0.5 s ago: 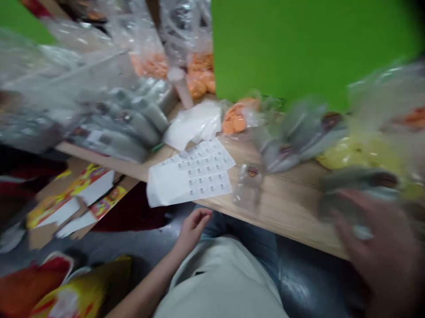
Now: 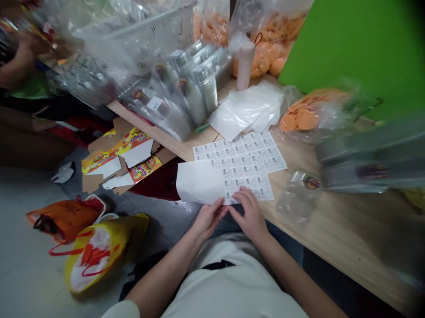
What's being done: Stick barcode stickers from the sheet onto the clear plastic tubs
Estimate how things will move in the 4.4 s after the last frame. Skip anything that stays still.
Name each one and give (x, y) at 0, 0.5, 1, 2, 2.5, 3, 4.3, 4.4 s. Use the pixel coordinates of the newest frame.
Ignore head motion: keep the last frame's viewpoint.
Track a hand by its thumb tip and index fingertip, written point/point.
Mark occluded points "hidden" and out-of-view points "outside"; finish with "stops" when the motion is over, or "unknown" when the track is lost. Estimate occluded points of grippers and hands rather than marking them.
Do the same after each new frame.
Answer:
partly used barcode sticker sheet: (224, 181) (227, 172) (229, 168) (236, 159) (239, 161) stops
clear plastic tub: (299, 197) (299, 197) (299, 197) (299, 197) (299, 197) (302, 194) (306, 192) (306, 190)
white barcode sticker: hidden hidden (235, 185) (263, 179) (285, 210) (304, 206) (301, 201) (301, 200)
left hand: (223, 199)/(224, 198) (228, 185)/(227, 182) (231, 182)/(231, 179) (229, 184)/(238, 194) (287, 213)/(286, 222) (295, 216)/(304, 194) (292, 214)/(301, 205) (290, 212)/(299, 202)
right hand: (233, 207)/(233, 199) (237, 191)/(238, 189) (236, 190)/(236, 188) (270, 172)/(264, 173) (297, 220)/(307, 204) (318, 204)/(323, 192) (302, 212)/(313, 197) (296, 213)/(305, 196)

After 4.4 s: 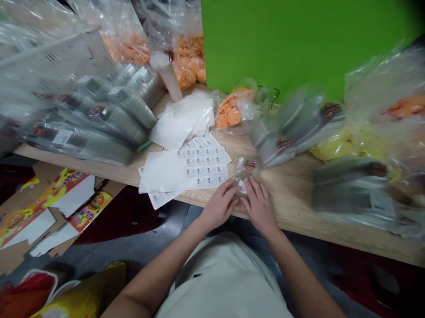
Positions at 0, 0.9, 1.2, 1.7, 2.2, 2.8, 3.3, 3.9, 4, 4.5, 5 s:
partly used barcode sticker sheet: (185, 170) (185, 170) (184, 170) (177, 202) (170, 204) (176, 187) (175, 176) stops
clear plastic tub: (246, 177) (382, 191) stops
clear plastic tub: hidden (247, 186) (246, 190) (246, 190) (246, 190) (246, 190) (246, 190) (238, 192) (241, 195) (240, 192) (242, 191)
white barcode sticker: (242, 186) (384, 202) hidden hidden hidden hidden (384, 207) stops
white barcode sticker: hidden hidden hidden hidden (166, 209) (200, 179) (205, 190) (233, 204) (239, 208) (242, 201) (240, 201)
left hand: (235, 201)/(240, 189) (243, 203)/(248, 196) (189, 190)/(187, 179) (147, 214)/(141, 209) (161, 219)/(165, 221) (160, 180)/(165, 170) (206, 191)/(207, 183) (238, 214)/(230, 188) (239, 220)/(231, 190) (238, 219)/(235, 194) (231, 216)/(233, 198)
right hand: (243, 200)/(245, 182) (384, 219)/(387, 190) (325, 211)/(331, 186) (195, 228)/(187, 216) (171, 215)/(169, 211) (205, 168)/(203, 168) (224, 212)/(229, 190) (247, 207)/(247, 193) (247, 207)/(246, 196) (248, 199)/(254, 185) (244, 198)/(249, 183)

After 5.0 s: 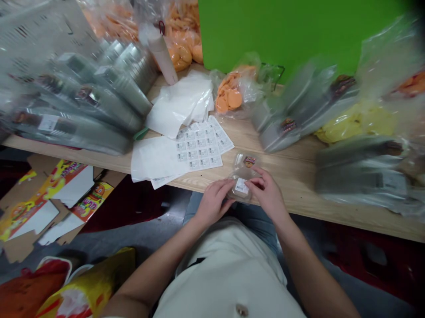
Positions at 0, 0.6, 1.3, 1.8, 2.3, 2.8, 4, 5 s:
partly used barcode sticker sheet: (176, 155) (176, 155) (176, 155) (176, 155) (176, 155) (158, 191) (169, 163) (169, 163)
clear plastic tub: (244, 176) (244, 176) (241, 173) (314, 180) (395, 169) stops
white barcode sticker: (242, 185) (241, 188) (240, 184) (316, 198) hidden hidden hidden (395, 183)
white barcode sticker: hidden hidden hidden hidden hidden hidden (193, 167) (240, 184)
left hand: (234, 200)/(235, 183) (232, 201)/(238, 188) (220, 189)/(222, 177) (269, 203)/(265, 188) (208, 197)/(208, 195) (173, 204)/(175, 199) (187, 169)/(190, 161) (228, 203)/(234, 187)
right hand: (246, 183)/(251, 168) (245, 184)/(250, 169) (242, 195)/(242, 177) (309, 208)/(324, 180) unknown

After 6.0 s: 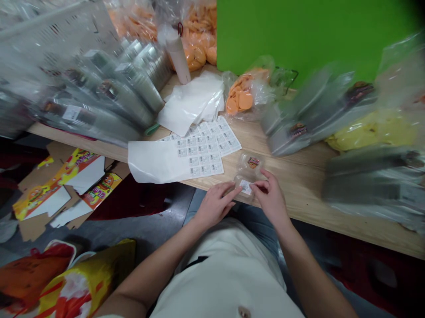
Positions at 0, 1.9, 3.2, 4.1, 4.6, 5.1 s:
clear plastic tub: (248, 177) (412, 182) stops
white barcode sticker: hidden hidden (198, 171) (228, 181) (247, 188) (263, 185)
left hand: (233, 204)/(241, 189) (212, 195)/(213, 189) (169, 179)/(191, 190) (232, 202)/(227, 182) (240, 204)/(234, 179) (238, 194)/(243, 173)

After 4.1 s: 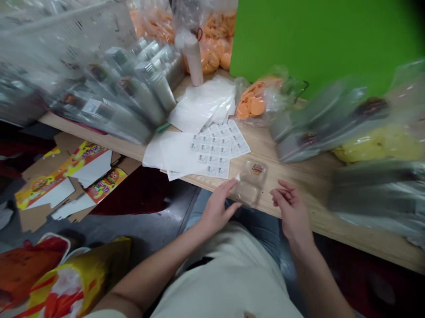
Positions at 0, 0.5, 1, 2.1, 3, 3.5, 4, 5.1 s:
partly used barcode sticker sheet: (188, 155) (188, 155) (188, 155) (188, 155) (188, 155) (188, 155) (188, 155) (197, 192)
clear plastic tub: (250, 181) (259, 181) (257, 177) (255, 177) (258, 176) (339, 186) outside outside
white barcode sticker: (237, 183) (259, 192) (274, 189) (253, 186) (256, 185) (336, 197) hidden hidden
left hand: (243, 204)/(238, 184) (252, 207)/(245, 182) (248, 197)/(254, 176) (242, 202)/(248, 189) (234, 187)/(235, 181) (273, 204)/(273, 187) (253, 196)/(265, 184) (178, 193)/(182, 194)
right hand: (270, 192)/(275, 183) (265, 192)/(268, 180) (280, 192)/(277, 191) (257, 185)/(263, 171) (253, 196)/(262, 176) (332, 211)/(350, 189) (415, 219)/outside (212, 191)/(209, 188)

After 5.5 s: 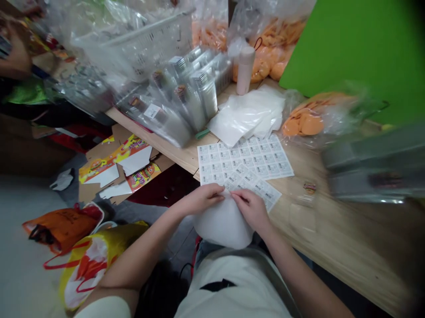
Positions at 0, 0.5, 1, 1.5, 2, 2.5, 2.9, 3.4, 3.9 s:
partly used barcode sticker sheet: (234, 208) (238, 171) (235, 172) stops
white barcode sticker: (228, 191) (260, 205) (301, 223) (322, 229) (297, 220) stops
left hand: (223, 198)/(223, 202) (237, 159)/(241, 155) (299, 229)/(296, 221) (291, 237)/(305, 209) (277, 232)/(289, 217) (281, 238)/(292, 223) unknown
right hand: (235, 196)/(233, 196) (289, 176)/(287, 174) (314, 227)/(309, 222) (335, 233)/(333, 217) (306, 218)/(311, 197) (306, 218)/(308, 195) (305, 217)/(308, 194) (304, 218)/(311, 197) (299, 232)/(301, 212)

